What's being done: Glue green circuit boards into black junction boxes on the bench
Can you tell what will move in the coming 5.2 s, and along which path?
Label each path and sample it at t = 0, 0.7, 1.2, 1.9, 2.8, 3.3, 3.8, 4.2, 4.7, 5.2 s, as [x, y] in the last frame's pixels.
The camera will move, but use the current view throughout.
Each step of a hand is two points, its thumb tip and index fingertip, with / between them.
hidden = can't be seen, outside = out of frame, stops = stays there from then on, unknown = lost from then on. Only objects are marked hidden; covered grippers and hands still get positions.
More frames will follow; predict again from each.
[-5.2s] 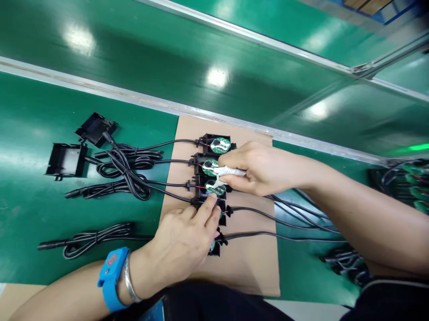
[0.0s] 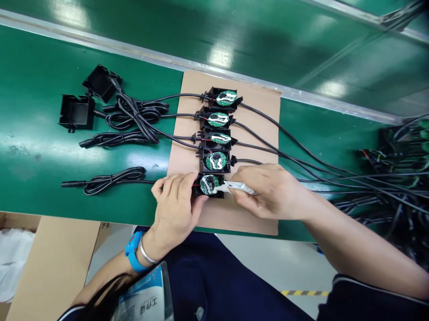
white glue tube: [239, 186] [235, 189] [236, 160] [227, 160] [265, 191] [269, 161] [339, 103] stops
black junction box with wired green board: [210, 185] [209, 185] [209, 185] [208, 186] [211, 184] [213, 182] [209, 182] [212, 182] [221, 185] [215, 180]
left hand: [203, 193]/[197, 174] [201, 192]/[193, 173] [203, 193]/[194, 173] [203, 193]/[194, 174] [283, 204]/[250, 196] [249, 206]/[247, 189] [174, 186]/[188, 175] [182, 188]/[183, 182] [212, 184]/[204, 176] [208, 180]/[208, 174]
right hand: [234, 187]/[238, 194] [238, 188]/[248, 200] [230, 160]/[234, 166] [230, 160]/[238, 169] [270, 210]/[266, 195] [293, 157]/[284, 149] unknown

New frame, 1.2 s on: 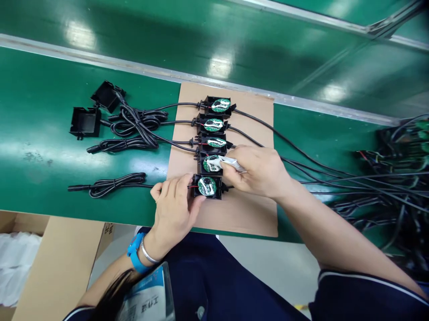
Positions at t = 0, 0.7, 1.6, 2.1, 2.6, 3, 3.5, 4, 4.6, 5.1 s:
white glue tube: [231, 162] [222, 163] [256, 190] [265, 163] [326, 109] stops
black junction box with wired green board: [207, 186] [206, 187] [207, 185] [208, 182] [206, 184] [209, 184] [216, 186] [211, 182] [205, 184] [203, 185]
left hand: [201, 194]/[192, 176] [201, 195]/[192, 176] [269, 200]/[243, 195] [242, 205]/[241, 189] [173, 188]/[186, 177] [181, 189]/[182, 184] [208, 185]/[201, 178] [206, 182]/[205, 177] [193, 182]/[193, 182] [179, 181]/[181, 187]
right hand: [224, 162]/[229, 168] [225, 162]/[233, 171] [260, 207]/[256, 193] [282, 159]/[275, 151] unknown

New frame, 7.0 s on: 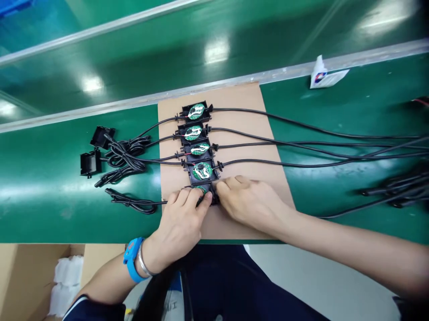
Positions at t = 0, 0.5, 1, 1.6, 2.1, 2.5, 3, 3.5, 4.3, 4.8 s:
black junction box with wired green board: [203, 193] [198, 202] stops
left hand: [195, 212]/[210, 197] [174, 169]/[175, 170] [180, 174]/[179, 178] [180, 178]/[183, 176] [185, 173]/[183, 179] [181, 173]/[177, 178] [187, 180]/[193, 178] [193, 184]/[199, 186] [191, 186]/[207, 174] [190, 185]/[207, 176]
right hand: [223, 190]/[226, 195] [236, 168]/[230, 168] [244, 180]/[222, 183] [211, 180]/[204, 177] [211, 180]/[204, 178] [211, 183]/[209, 185] [215, 185]/[213, 178] [222, 177]/[222, 185] [224, 173]/[221, 177] [226, 174]/[222, 182]

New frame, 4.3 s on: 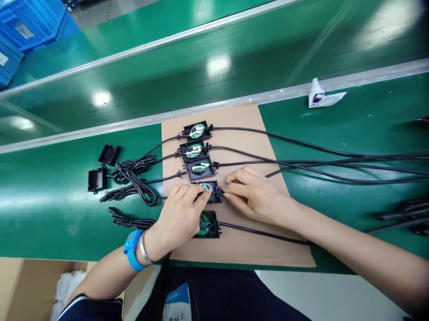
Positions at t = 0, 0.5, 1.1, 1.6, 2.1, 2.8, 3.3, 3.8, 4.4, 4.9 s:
black junction box with wired green board: [207, 192] [207, 198] [207, 202] stops
black junction box with wired green board: [200, 167] [200, 167] [201, 170] [196, 169] [199, 178] [200, 178] [201, 177] [202, 178] [203, 178] [205, 183]
left hand: [194, 204]/[211, 192] [193, 204]/[210, 195] [174, 175]/[174, 177] [183, 176]/[182, 173] [181, 179]/[185, 177] [183, 194]/[193, 177] [197, 191]/[208, 185] [197, 192]/[205, 188] [198, 191]/[210, 180] [202, 193]/[210, 179]
right hand: [227, 192]/[224, 195] [229, 193]/[226, 201] [236, 174]/[215, 171] [211, 174]/[203, 173] [210, 187]/[201, 184] [210, 186]/[203, 185] [226, 184]/[220, 179] [223, 176]/[229, 185] [220, 175]/[221, 181] [220, 173]/[220, 181]

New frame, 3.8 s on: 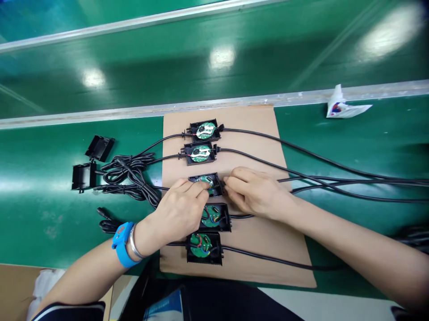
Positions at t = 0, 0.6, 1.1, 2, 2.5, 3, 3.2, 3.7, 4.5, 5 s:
black junction box with wired green board: [206, 185] [208, 185] [211, 192] [205, 192] stops
black junction box with wired green board: [200, 153] [200, 153] [200, 153] [199, 157] [196, 156] [199, 166] [198, 168] [204, 166] stops
left hand: [200, 200]/[208, 195] [201, 199]/[214, 187] [206, 203]/[216, 187] [178, 161]/[174, 166] [177, 163]/[178, 163] [173, 168]/[178, 172] [175, 169]/[178, 175] [196, 174]/[195, 172] [195, 177]/[199, 179] [198, 179]/[205, 177]
right hand: [230, 184]/[234, 195] [227, 183]/[225, 189] [228, 181]/[226, 189] [220, 152]/[218, 156] [208, 162]/[203, 164] [210, 176]/[206, 177] [210, 175]/[205, 176] [219, 179]/[207, 164] [225, 168]/[226, 176] [222, 170]/[221, 179]

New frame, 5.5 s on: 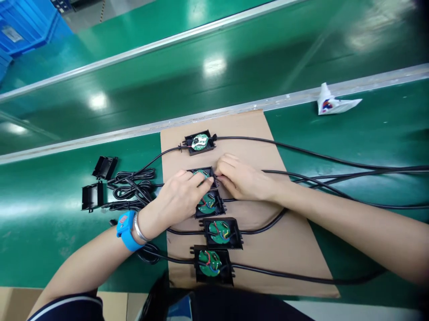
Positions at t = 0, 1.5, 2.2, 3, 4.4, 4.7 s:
black junction box with wired green board: [199, 142] [196, 141] [193, 146] [195, 153] stops
left hand: [196, 190]/[211, 180] [171, 149]/[169, 157] [176, 150]/[173, 154] [181, 153]/[180, 161] [190, 162]/[194, 157] [192, 165]/[196, 164]
right hand: [219, 176]/[219, 181] [226, 136]/[215, 138] [204, 144]/[202, 147] [206, 155]/[198, 159] [208, 161]/[204, 151] [220, 155]/[216, 156]

